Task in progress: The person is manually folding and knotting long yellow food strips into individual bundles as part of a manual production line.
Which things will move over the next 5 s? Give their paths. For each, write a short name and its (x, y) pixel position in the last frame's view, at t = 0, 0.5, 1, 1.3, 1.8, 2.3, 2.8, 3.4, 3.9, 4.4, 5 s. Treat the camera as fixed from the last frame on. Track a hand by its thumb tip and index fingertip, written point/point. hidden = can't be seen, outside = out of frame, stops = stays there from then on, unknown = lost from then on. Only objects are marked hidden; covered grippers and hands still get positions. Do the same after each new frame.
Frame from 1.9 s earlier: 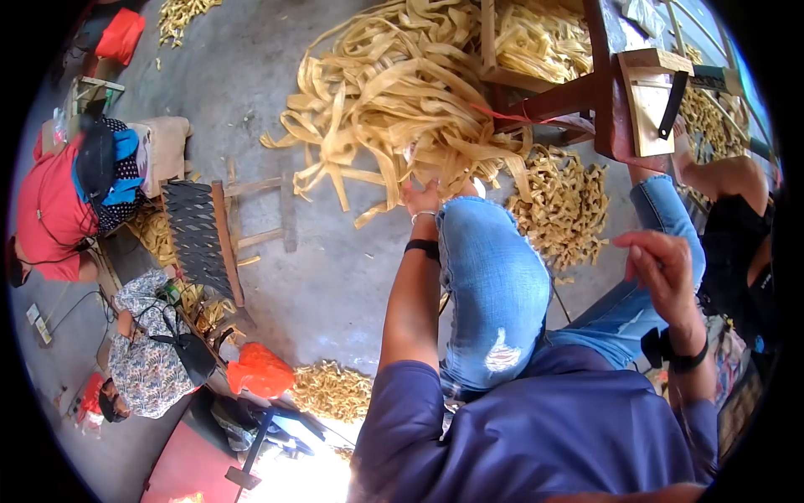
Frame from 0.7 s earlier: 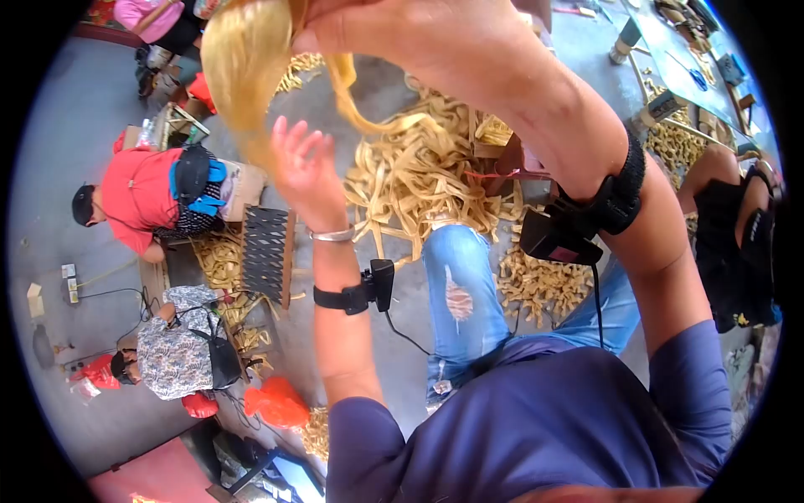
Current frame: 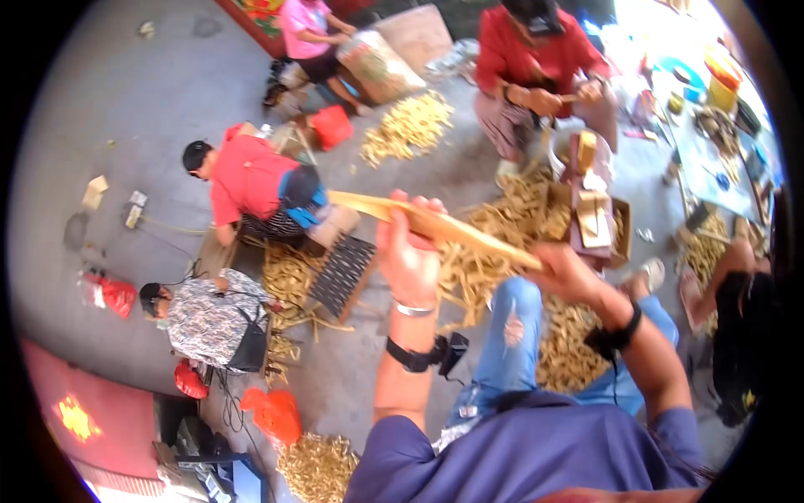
long yellow food strip: (433, 226) (535, 247) (625, 327) (626, 338) (615, 318) (628, 293) (627, 318) (624, 313) (630, 308) (623, 315) (618, 317)
left hand: (397, 208)/(404, 194) (528, 226)/(548, 228) (614, 342)/(601, 347) (629, 318)/(625, 329) (617, 310)/(617, 317) (629, 303)/(626, 274) (631, 323)/(636, 293) (613, 303)/(615, 289) (620, 310)/(625, 304) (629, 323)/(629, 314) (606, 320)/(604, 310)
right hand: (530, 278)/(527, 265) (585, 308)/(577, 307) (643, 342)/(630, 338) (630, 345)/(632, 339) (640, 318)/(636, 311) (634, 322)/(637, 315) (632, 322)/(636, 317) (639, 324)/(643, 317) (647, 317)/(650, 311) (625, 327)/(632, 312) (628, 319)/(621, 326)

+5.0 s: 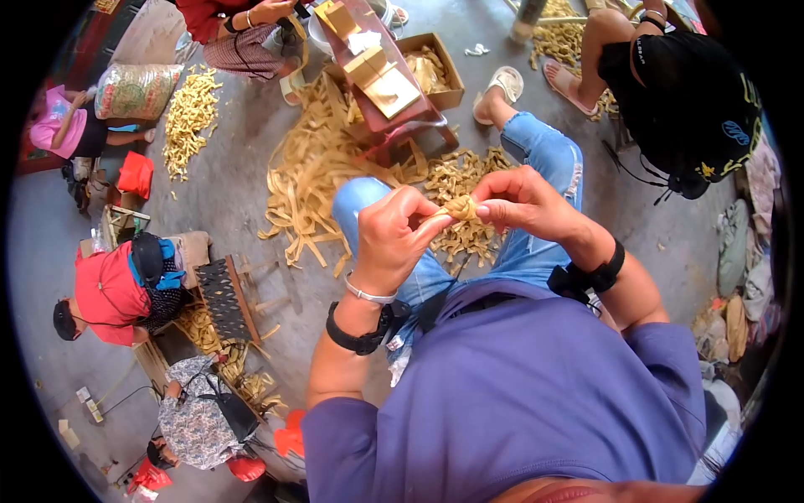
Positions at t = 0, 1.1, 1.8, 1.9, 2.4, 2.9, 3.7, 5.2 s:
long yellow food strip: (460, 209) (450, 217) (467, 205) (476, 211) (476, 201) (476, 191) (386, 87) (524, 137)
left hand: (445, 220)/(432, 212) (460, 229)/(454, 208) (437, 225)/(425, 226) (446, 232)/(437, 216) (499, 261)/(506, 240) (470, 214)/(470, 133) (384, 89)/(389, 101) (512, 146)/(515, 130)
right hand: (475, 208)/(473, 216) (465, 219)/(471, 212) (484, 212)/(484, 204) (505, 210)/(504, 203) (526, 246)/(531, 231) (518, 183)/(514, 220) (404, 81)/(400, 78) (550, 123)/(530, 111)

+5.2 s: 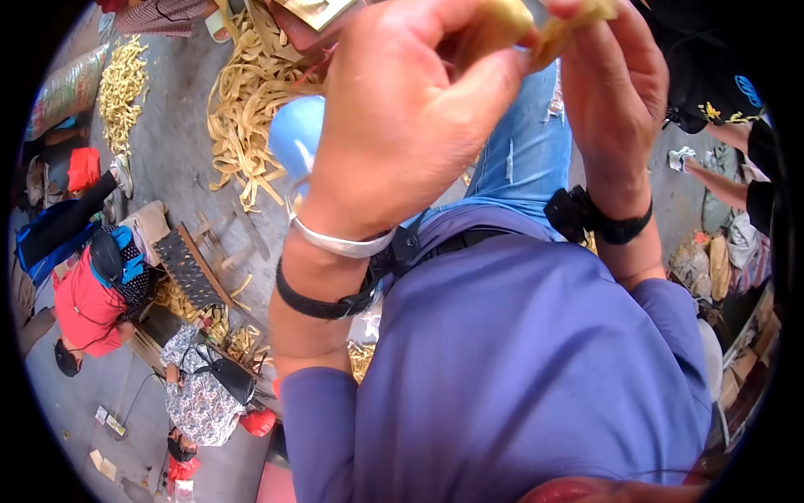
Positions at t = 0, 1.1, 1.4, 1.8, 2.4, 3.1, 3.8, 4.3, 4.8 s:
long yellow food strip: (528, 31) (425, 64) (401, 104) (391, 101) (391, 125) (379, 132) (386, 136) (356, 137) (409, 125)
left hand: (505, 46)/(509, 19) (413, 97)/(406, 72) (412, 120)/(389, 97) (389, 121)/(365, 113) (376, 133)/(356, 124) (373, 155)/(358, 123) (366, 168)/(357, 134) (395, 159)/(387, 141) (391, 142)/(378, 108)
right hand: (575, 15)/outside (435, 87)/(421, 68) (416, 131)/(415, 76) (411, 127)/(402, 86) (410, 141)/(398, 123) (411, 130)/(398, 112) (421, 137)/(419, 122) (396, 169)/(419, 179) (406, 151)/(403, 126)

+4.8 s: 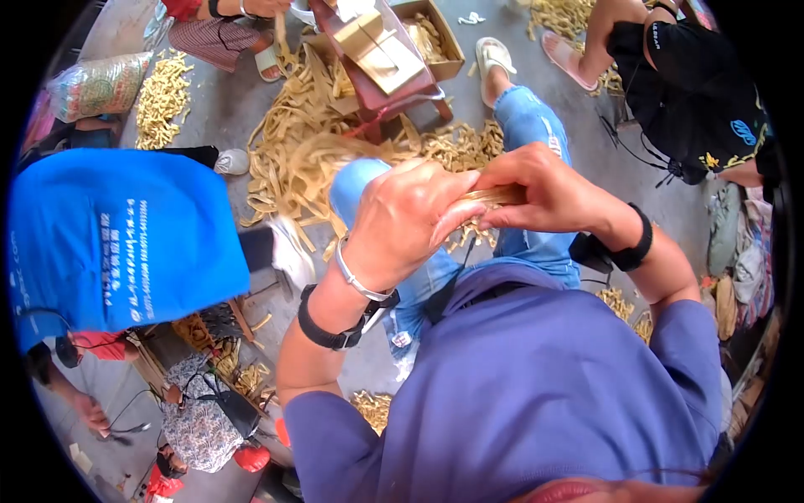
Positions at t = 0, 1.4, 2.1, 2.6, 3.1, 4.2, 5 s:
long yellow food strip: (490, 196) (451, 78) (608, 243) (541, 213) (531, 227) (502, 220) (474, 214)
left hand: (478, 209)/(469, 181) (440, 104)/(458, 119) (595, 213)/(602, 183) (510, 223)/(514, 207) (525, 231)/(530, 221) (483, 226)/(466, 203) (497, 232)/(475, 174)
right hand: (486, 216)/(483, 196) (455, 41)/(437, 45) (710, 242)/(703, 228) (555, 165)/(550, 160) (542, 226)/(533, 221) (532, 219)/(539, 207) (523, 205)/(526, 195)

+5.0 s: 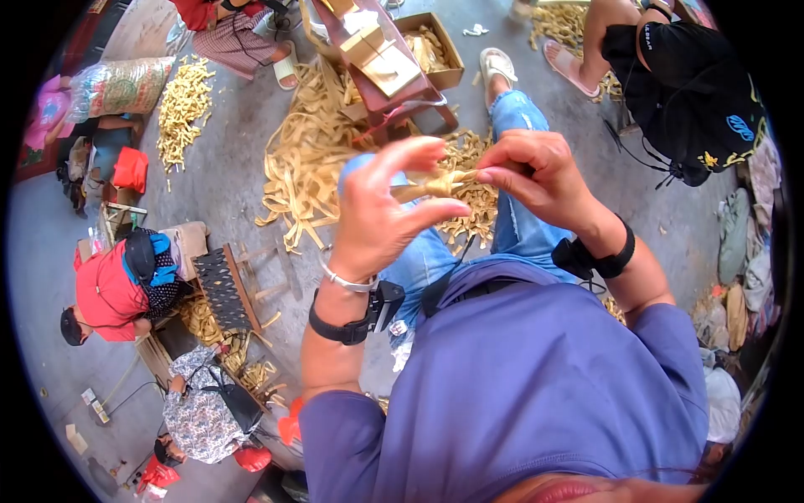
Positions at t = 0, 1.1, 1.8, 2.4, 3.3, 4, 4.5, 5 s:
long yellow food strip: (442, 184) (381, 51) (464, 113) (496, 164) (488, 179) (465, 162) (409, 74) (431, 76)
left hand: (462, 197)/(442, 149) (374, 62)/(377, 70) (452, 83)/(462, 84) (463, 155)/(469, 139) (486, 174)/(479, 167) (473, 171)/(473, 142) (385, 64)/(385, 68) (410, 90)/(414, 91)
right hand: (485, 175)/(489, 166) (395, 46)/(395, 46) (476, 110)/(465, 105) (496, 121)/(489, 121) (498, 173)/(487, 163) (485, 158)/(483, 149) (411, 57)/(409, 54) (418, 32)/(408, 32)

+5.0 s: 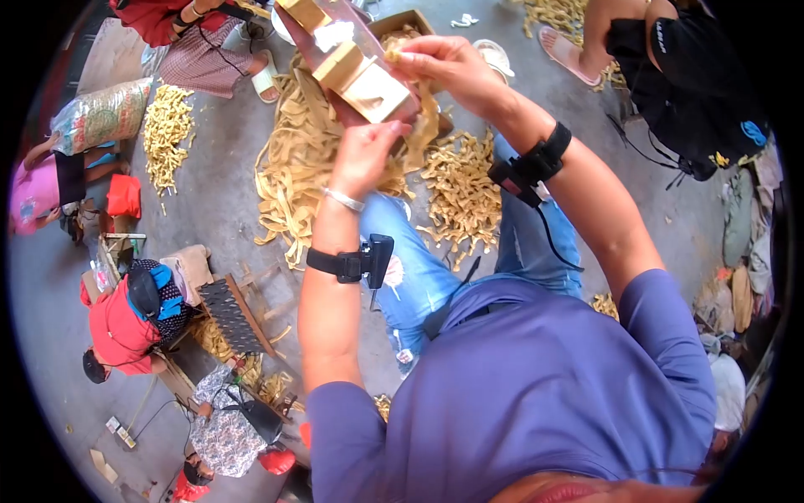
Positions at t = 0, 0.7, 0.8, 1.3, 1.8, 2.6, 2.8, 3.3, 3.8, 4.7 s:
long yellow food strip: (421, 107) (606, 329) (567, 269) (481, 251) (490, 243) (487, 227) (486, 234) (486, 251) (493, 241) (495, 277)
left hand: (397, 123)/(403, 119) (605, 327)/(617, 300) (536, 288)/(536, 267) (477, 260)/(475, 263) (472, 237)/(470, 230) (492, 254)/(478, 226) (479, 241)/(469, 213) (469, 250)/(470, 247) (480, 245)/(483, 225) (492, 284)/(478, 280)
right hand: (401, 57)/(389, 57) (659, 302)/(642, 278) (583, 237)/(562, 220) (484, 253)/(483, 235) (510, 254)/(489, 240) (497, 257)/(492, 228) (499, 256)/(488, 225) (494, 269)/(489, 251) (507, 238)/(484, 225) (507, 274)/(496, 267)

